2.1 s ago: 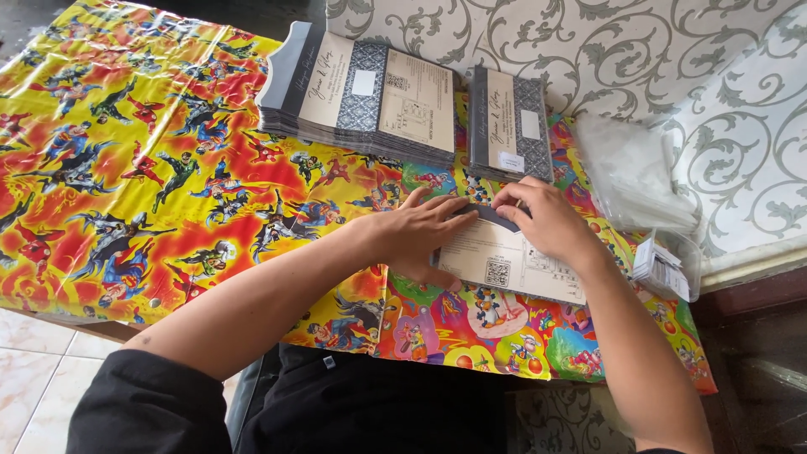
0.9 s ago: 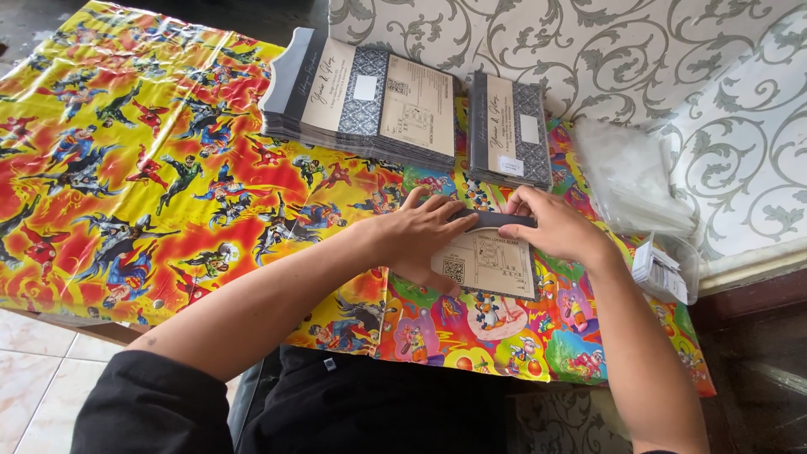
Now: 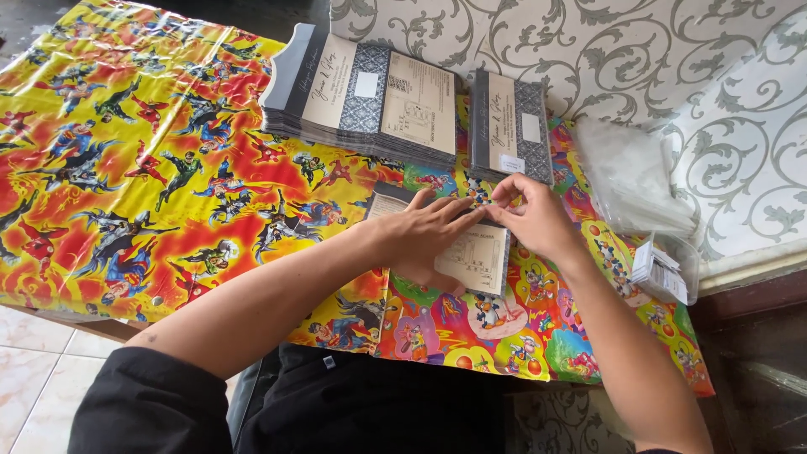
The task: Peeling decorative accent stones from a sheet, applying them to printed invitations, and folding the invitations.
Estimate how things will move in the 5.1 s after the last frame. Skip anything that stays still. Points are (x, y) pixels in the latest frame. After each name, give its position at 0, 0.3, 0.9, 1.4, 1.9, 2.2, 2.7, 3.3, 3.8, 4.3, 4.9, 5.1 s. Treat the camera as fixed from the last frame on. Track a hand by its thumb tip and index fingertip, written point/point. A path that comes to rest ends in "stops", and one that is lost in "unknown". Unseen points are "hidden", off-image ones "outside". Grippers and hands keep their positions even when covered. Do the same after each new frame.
folded invitation in clear sleeve: (436, 240) (429, 236) (400, 231) (387, 228) (387, 228) (386, 228) (378, 228) (403, 225) (443, 203) (452, 240) (433, 262) (412, 275)
left hand: (464, 297)/(484, 209) (462, 295)/(484, 201) (463, 296)/(484, 191) (464, 301)/(483, 194) (464, 301)/(479, 226) (462, 299)/(469, 235) (467, 295)/(470, 230) (456, 293)/(485, 231) (484, 207)/(492, 156) (455, 168)/(442, 144) (440, 249)/(457, 202) (424, 265)/(454, 224)
right hand: (487, 212)/(495, 198) (506, 226)/(491, 207) (477, 230)/(480, 203) (464, 218)/(478, 203) (473, 232)/(477, 215) (468, 225)/(473, 214) (468, 223)/(474, 217) (502, 228)/(484, 205) (521, 199)/(516, 193) (526, 197)/(519, 194) (588, 222)/(590, 215) (669, 266)/(667, 251)

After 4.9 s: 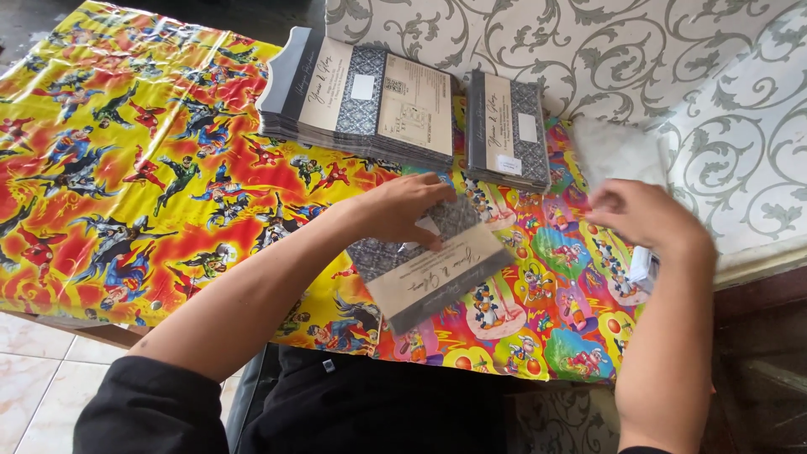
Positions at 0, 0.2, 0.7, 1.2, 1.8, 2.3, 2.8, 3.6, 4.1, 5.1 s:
folded invitation in clear sleeve: (431, 262) (410, 276) (405, 291) (404, 287) (386, 281) (387, 281) (388, 280) (389, 279) (390, 278) (440, 260)
small white label card: hidden hidden hidden hidden hidden (688, 212) (483, 219) (470, 218) (460, 227) (438, 256)
left hand: (438, 249)/(454, 202) (422, 266)/(452, 224) (474, 236)/(465, 221) (470, 224)/(478, 204) (452, 206)/(468, 194) (455, 212)/(471, 183) (456, 207)/(474, 175) (457, 202)/(468, 176) (460, 208)/(469, 180) (442, 157)/(438, 135)
right hand: (586, 220)/(587, 213) (668, 262)/(666, 248) (664, 263)/(661, 249) (659, 258)/(667, 241) (669, 255)/(670, 234) (670, 217)/(692, 203) (489, 242)/(475, 203) (469, 241)/(463, 208) (465, 240)/(462, 213) (497, 195)/(493, 172)

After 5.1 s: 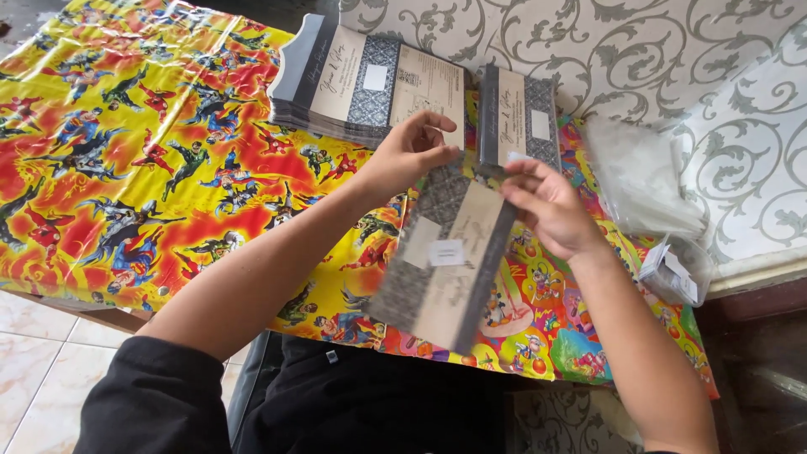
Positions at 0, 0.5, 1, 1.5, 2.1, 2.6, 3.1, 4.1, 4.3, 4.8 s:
folded invitation in clear sleeve: (448, 256) (481, 252) (481, 243) (499, 244) (505, 247) (502, 247) (503, 244) (497, 247) (502, 250) (485, 206)
small white label card: (446, 252) (483, 310) (481, 302) (502, 306) (513, 309) (507, 309) (509, 306) (502, 309) (508, 310) (503, 263)
left hand: (455, 152)/(452, 130) (458, 150)/(450, 138) (464, 168)/(455, 127) (469, 170)/(464, 143) (468, 180)/(453, 131) (476, 183)/(470, 128) (475, 179)/(478, 141) (465, 175)/(473, 146) (466, 175)/(471, 148) (442, 147)/(447, 122)
right hand: (509, 192)/(505, 169) (533, 167)/(546, 157) (534, 174)/(543, 155) (550, 172)/(567, 150) (556, 169)/(567, 149) (553, 165)/(551, 149) (554, 166)/(548, 158) (547, 177)/(556, 150) (549, 177)/(565, 148) (548, 168)/(537, 169)

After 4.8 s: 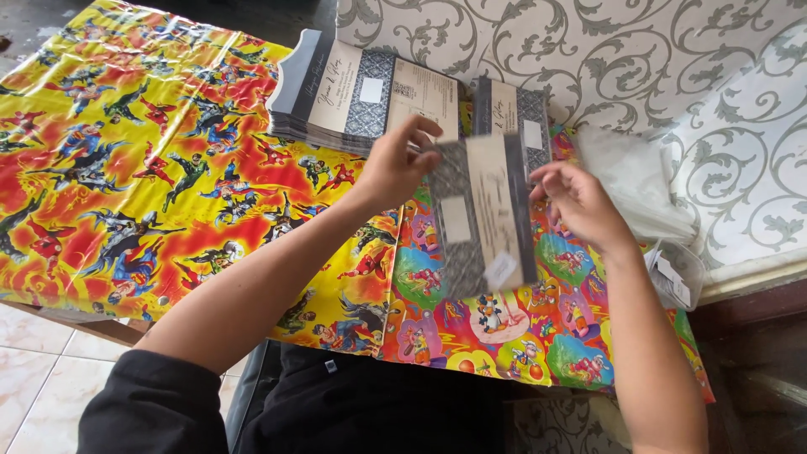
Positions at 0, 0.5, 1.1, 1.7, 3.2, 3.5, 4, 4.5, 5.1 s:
folded invitation in clear sleeve: (480, 214) (539, 117) (515, 131) stops
beige and grey printed invitation: (371, 95) (371, 95) (371, 95) (372, 95) (478, 266) (463, 264) (486, 262) (496, 240) (494, 239)
small white label card: (499, 270) (543, 166) (523, 166) stops
left hand: (438, 157)/(442, 132) (415, 119)/(400, 100) (407, 162)/(405, 134) (397, 157)/(394, 129) (442, 227)/(451, 215) (426, 222)/(437, 208) (449, 223)/(455, 211) (455, 305)/(473, 239) (455, 253)/(472, 250)
right hand: (541, 176)/(531, 177) (560, 176)/(565, 172) (541, 180)/(557, 165) (526, 181)/(536, 161) (463, 220)/(469, 214) (535, 215)/(538, 222) (508, 219)/(514, 220) (536, 209)/(539, 209) (484, 259)/(487, 258)

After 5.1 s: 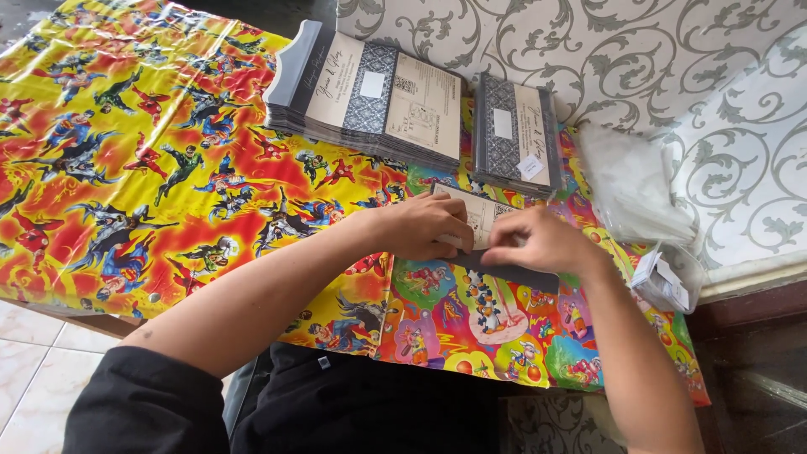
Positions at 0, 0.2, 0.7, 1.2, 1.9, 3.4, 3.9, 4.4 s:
beige and grey printed invitation: (494, 238) (493, 240) (492, 238) (488, 221) (469, 254) (476, 260) stops
clear plastic sleeve: hidden hidden hidden hidden hidden (545, 141) (502, 194) (502, 200)
left hand: (453, 252)/(471, 249) (453, 254)/(472, 250) (448, 265)/(469, 253) (462, 234)/(471, 239) (447, 204)/(439, 204) (468, 224)/(452, 122) (475, 206)/(471, 150) (469, 206)/(481, 147)
right hand: (483, 259)/(486, 257) (478, 267)/(490, 267) (553, 296)/(566, 284) (485, 265)/(495, 255) (520, 223)/(519, 226) (529, 211)/(523, 201) (572, 185)/(568, 169) (575, 188)/(570, 162)

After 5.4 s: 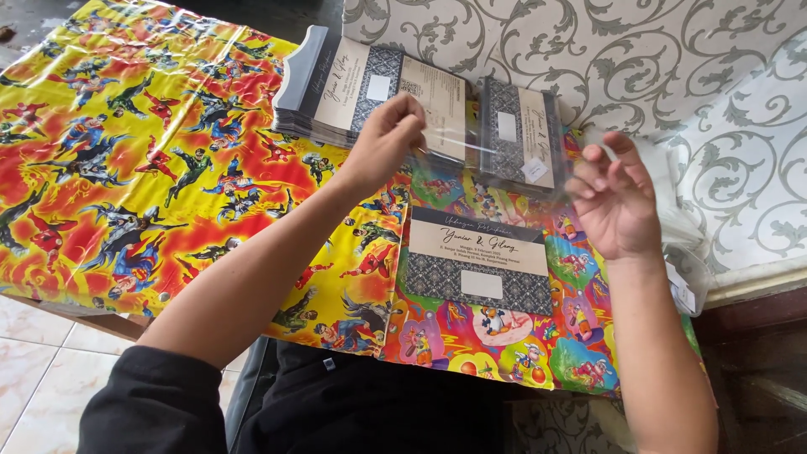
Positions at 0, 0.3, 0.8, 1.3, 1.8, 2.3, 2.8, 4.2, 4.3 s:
clear plastic sleeve: (489, 161) (482, 165) (481, 158) (486, 154) (483, 163) (485, 143) stops
left hand: (419, 125)/(429, 127) (406, 118)/(410, 122) (412, 126)/(422, 124) (415, 120)/(422, 120) (411, 117)/(413, 117) (404, 115)/(410, 111) (402, 108)/(411, 108) (411, 104)/(417, 92) (411, 102)/(419, 89)
right hand: (616, 163)/(611, 137) (587, 162)/(571, 153) (566, 180)/(557, 174) (581, 174)/(582, 171) (572, 186)/(582, 168) (579, 174)/(589, 152) (600, 163)/(609, 135) (573, 177)/(586, 140) (574, 175)/(590, 139)

